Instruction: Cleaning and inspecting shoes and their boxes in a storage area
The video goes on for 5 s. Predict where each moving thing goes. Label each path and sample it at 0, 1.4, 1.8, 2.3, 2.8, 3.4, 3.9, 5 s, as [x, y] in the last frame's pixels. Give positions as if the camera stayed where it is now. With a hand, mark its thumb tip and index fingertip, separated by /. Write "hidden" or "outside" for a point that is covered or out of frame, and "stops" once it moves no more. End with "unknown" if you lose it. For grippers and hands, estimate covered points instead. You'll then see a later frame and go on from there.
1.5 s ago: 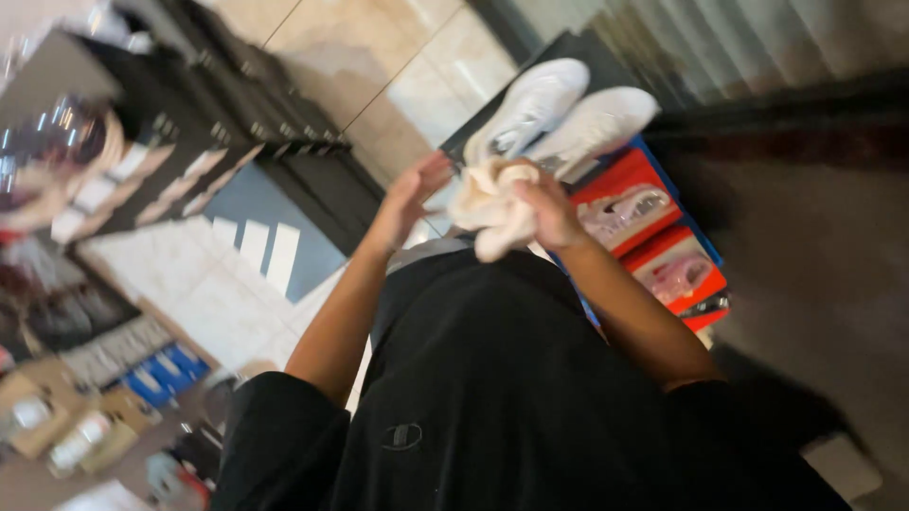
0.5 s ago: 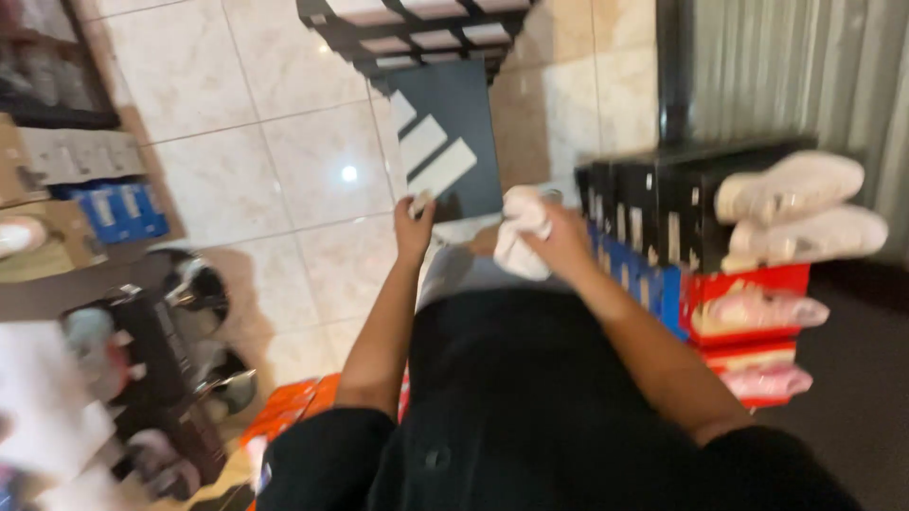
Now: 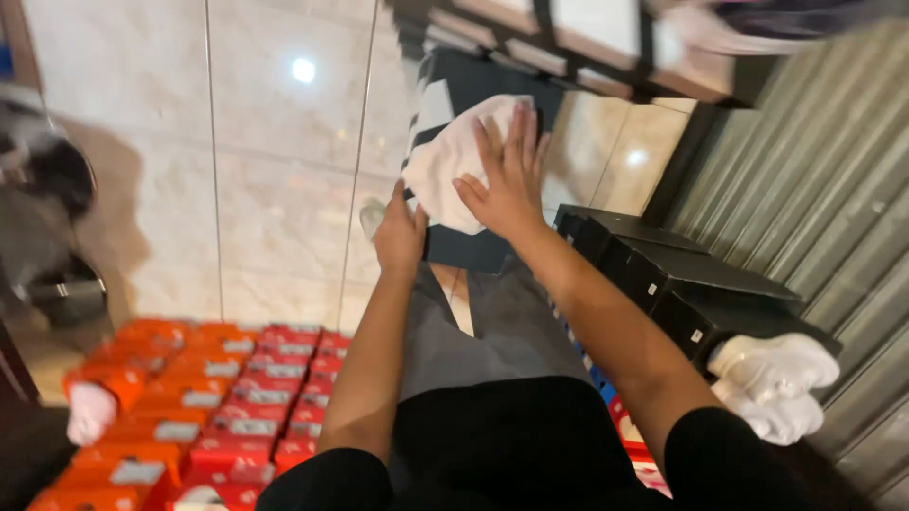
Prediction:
pale pink cleaning cloth: [462, 163] [408, 159] [433, 108] [394, 241] [506, 280] [464, 145] [483, 70] [518, 170]
black Adidas shoebox: [476, 163] [455, 157] [482, 162] [472, 166] [461, 159] [468, 151] [474, 159] [463, 177]
left hand: [421, 207]/[400, 187] [426, 224]/[391, 203] [433, 103]/[438, 95] [397, 263]/[405, 248] [469, 278]/[487, 266] [437, 219]/[434, 207] [410, 196]/[401, 175] [411, 202]/[399, 187]
right hand: [452, 185]/[473, 124] [450, 182]/[452, 134] [482, 175]/[502, 131] [480, 174]/[497, 132] [476, 167]/[495, 126] [468, 216]/[480, 163] [446, 131]/[444, 93] [531, 154]/[540, 147]

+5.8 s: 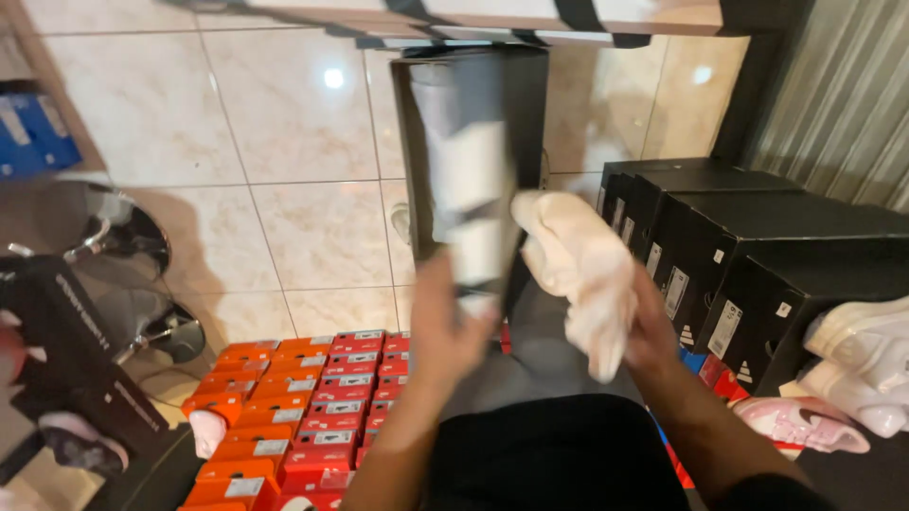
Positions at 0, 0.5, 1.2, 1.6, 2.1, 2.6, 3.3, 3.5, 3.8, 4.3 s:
pale pink cleaning cloth: [585, 273] [628, 289] [594, 124] [635, 199] [598, 245] [614, 270] [395, 282] [395, 279] [365, 320] [452, 423]
black Adidas shoebox: [472, 177] [537, 165] [521, 198] [512, 201] [518, 191] [519, 198] [462, 171] [458, 164] [445, 187] [591, 362]
left hand: [492, 306]/[453, 253] [606, 262]/[598, 246] [608, 146]/[591, 108] [644, 205]/[669, 183] [614, 258]/[621, 235] [620, 286]/[631, 277] [414, 217]/[392, 193] [418, 224]/[402, 202] [397, 272]/[386, 258] [538, 436]/[531, 367]
right hand: [618, 292]/[595, 251] [716, 236]/[693, 198] [639, 283]/[630, 247] [634, 279]/[628, 244] [653, 264]/[639, 229] [654, 291]/[642, 241] [463, 224]/[516, 188] [464, 231]/[500, 200] [481, 290]/[513, 244] outside

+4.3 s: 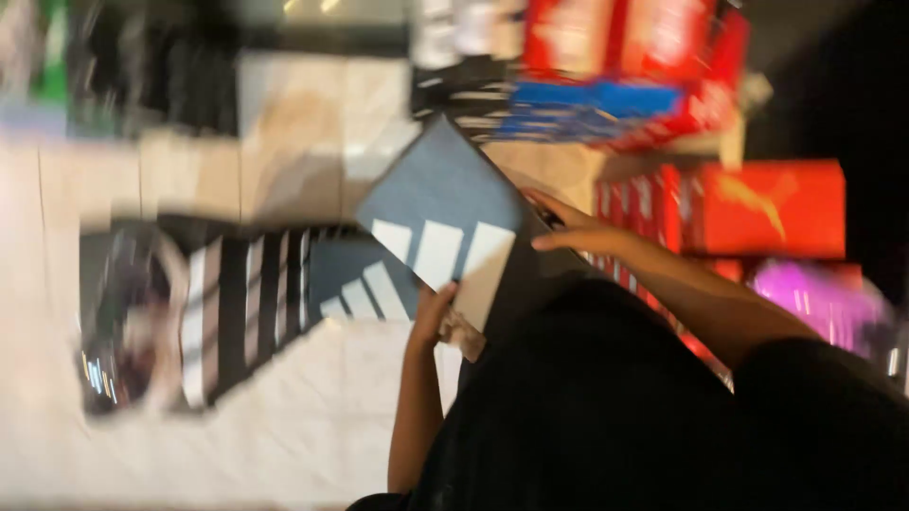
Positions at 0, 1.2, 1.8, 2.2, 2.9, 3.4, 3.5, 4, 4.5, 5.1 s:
pale pink cleaning cloth: [462, 334] [683, 161] [677, 137] [687, 120] [658, 185] [528, 314] [506, 343] [388, 295] [409, 300] [380, 318]
black Adidas shoebox: [447, 227] [762, 178] [774, 177] [795, 177] [792, 167] [792, 167] [792, 167] hidden hidden hidden
black Adidas shoebox: [355, 281] [355, 281] [355, 281] [355, 281] [355, 281] [355, 281] [355, 281] [355, 281] [375, 298] [386, 306]
left hand: [457, 280]/[445, 272] [728, 145]/[713, 132] [731, 132]/[719, 117] [744, 94]/[730, 90] [642, 143]/[642, 139] [506, 322]/[501, 309] [491, 347]/[484, 335] [407, 343]/[401, 343] [397, 326]/[385, 335] [410, 334]/[406, 338]
right hand: [526, 248]/[522, 191] [760, 204]/[802, 219] [740, 207]/[777, 212] [771, 206]/[815, 202] [657, 208]/[666, 145] [527, 320]/[509, 292] [503, 348]/[483, 319] [400, 310]/[379, 284] [429, 315]/[412, 325] [379, 335]/[361, 341]

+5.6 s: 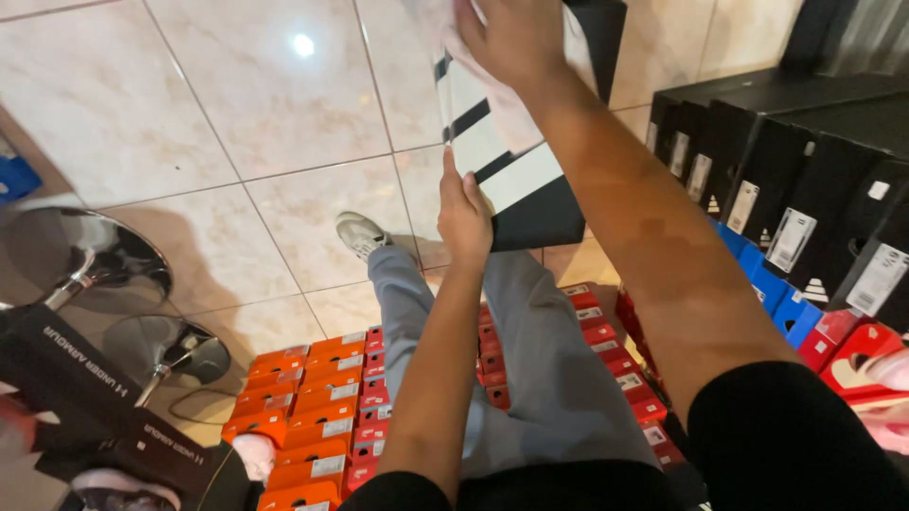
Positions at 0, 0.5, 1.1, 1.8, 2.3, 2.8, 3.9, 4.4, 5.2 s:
pale pink cleaning cloth: [511, 71] [585, 63] [593, 93] [530, 241] [554, 246] [484, 88] [476, 127] [529, 233] [691, 92]
black Adidas shoebox: [525, 121] [536, 131] [528, 129] [526, 121] [532, 123] [538, 119] [529, 112] [513, 119] [590, 118]
left hand: [471, 182]/[449, 157] [487, 178]/[464, 150] [496, 175]/[459, 146] [498, 171]/[452, 148] [488, 172]/[460, 144] [473, 184]/[453, 154] [446, 148]/[452, 143] [494, 234]/[492, 224] [686, 91]/[707, 41]
right hand: [465, 9]/[478, 2] [557, 85]/[588, 29] [603, 15]/outside [520, 244]/[524, 250] [547, 253]/[561, 242] [470, 97]/[480, 33] [561, 154]/[615, 118] [619, 177]/[626, 129] [724, 236]/[713, 168]

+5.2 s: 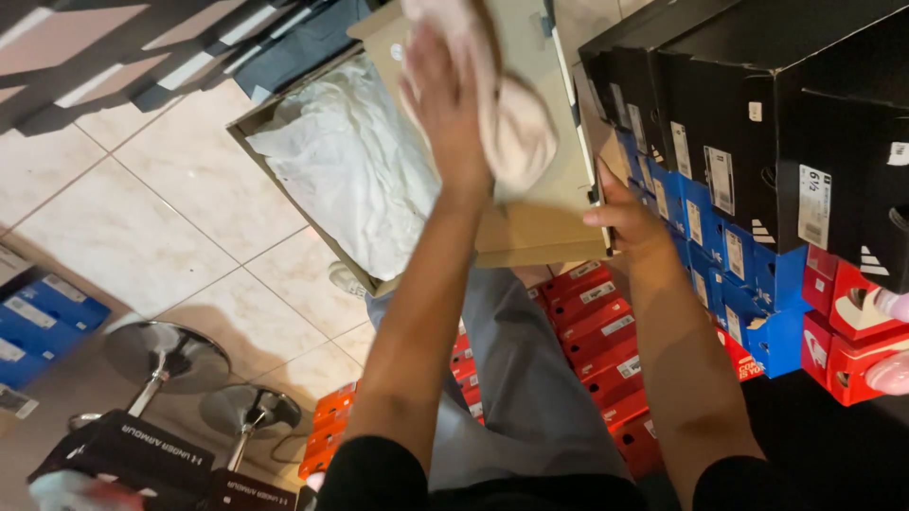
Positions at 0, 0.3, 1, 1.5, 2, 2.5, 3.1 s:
pale pink cleaning cloth: [494, 97] [528, 143] [454, 75] [459, 69] [491, 231] [206, 303] [244, 196]
black Adidas shoebox: [426, 149] [424, 135] [428, 138] [422, 145] [439, 152] [368, 171] [377, 165]
left hand: [499, 92]/[472, 51] [555, 185]/[552, 122] [457, 123]/[457, 56] [483, 130]/[473, 83] [491, 263]/[496, 241] [199, 295]/[168, 289] [303, 174]/[258, 145]
right hand: [593, 223]/[572, 151] [599, 210]/[571, 144] [589, 213]/[572, 147] [592, 215]/[572, 159] [609, 221]/[586, 161] [407, 320]/[403, 248] [415, 265]/[450, 214]

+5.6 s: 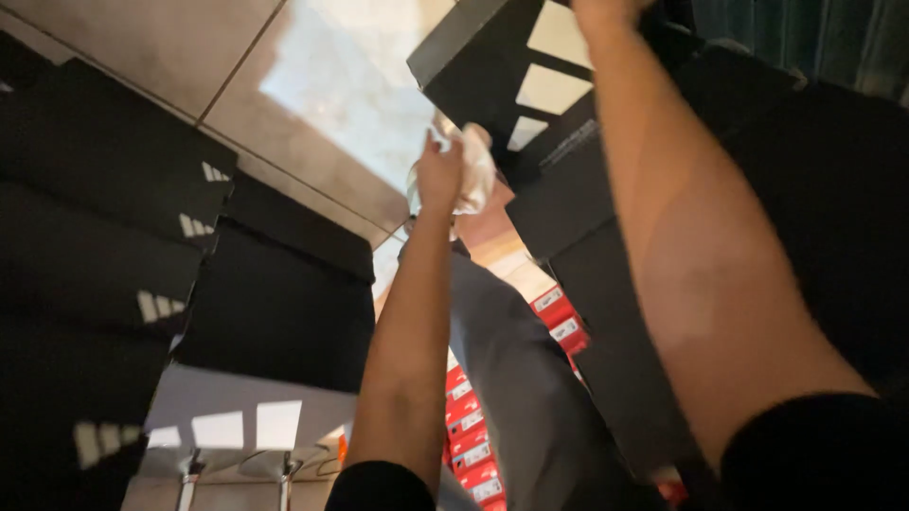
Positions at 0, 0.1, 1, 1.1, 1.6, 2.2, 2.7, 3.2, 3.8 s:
pale pink cleaning cloth: [466, 170] [449, 185] [245, 464] [246, 428] [255, 363] [259, 431] [179, 460] [178, 434] [229, 323]
black Adidas shoebox: hidden [526, 83] [510, 110] [508, 113] [499, 129] stops
black Adidas shoebox: [256, 412] [256, 412] [256, 412] [214, 370] [267, 370] [255, 417] [262, 432] [271, 441] [268, 445]
left hand: [456, 142]/[431, 133] [422, 160]/[403, 149] [232, 423]/[183, 426] [246, 400]/[202, 400] [284, 400]/[264, 381] [272, 441]/[234, 432] [268, 451]/[233, 437] stops

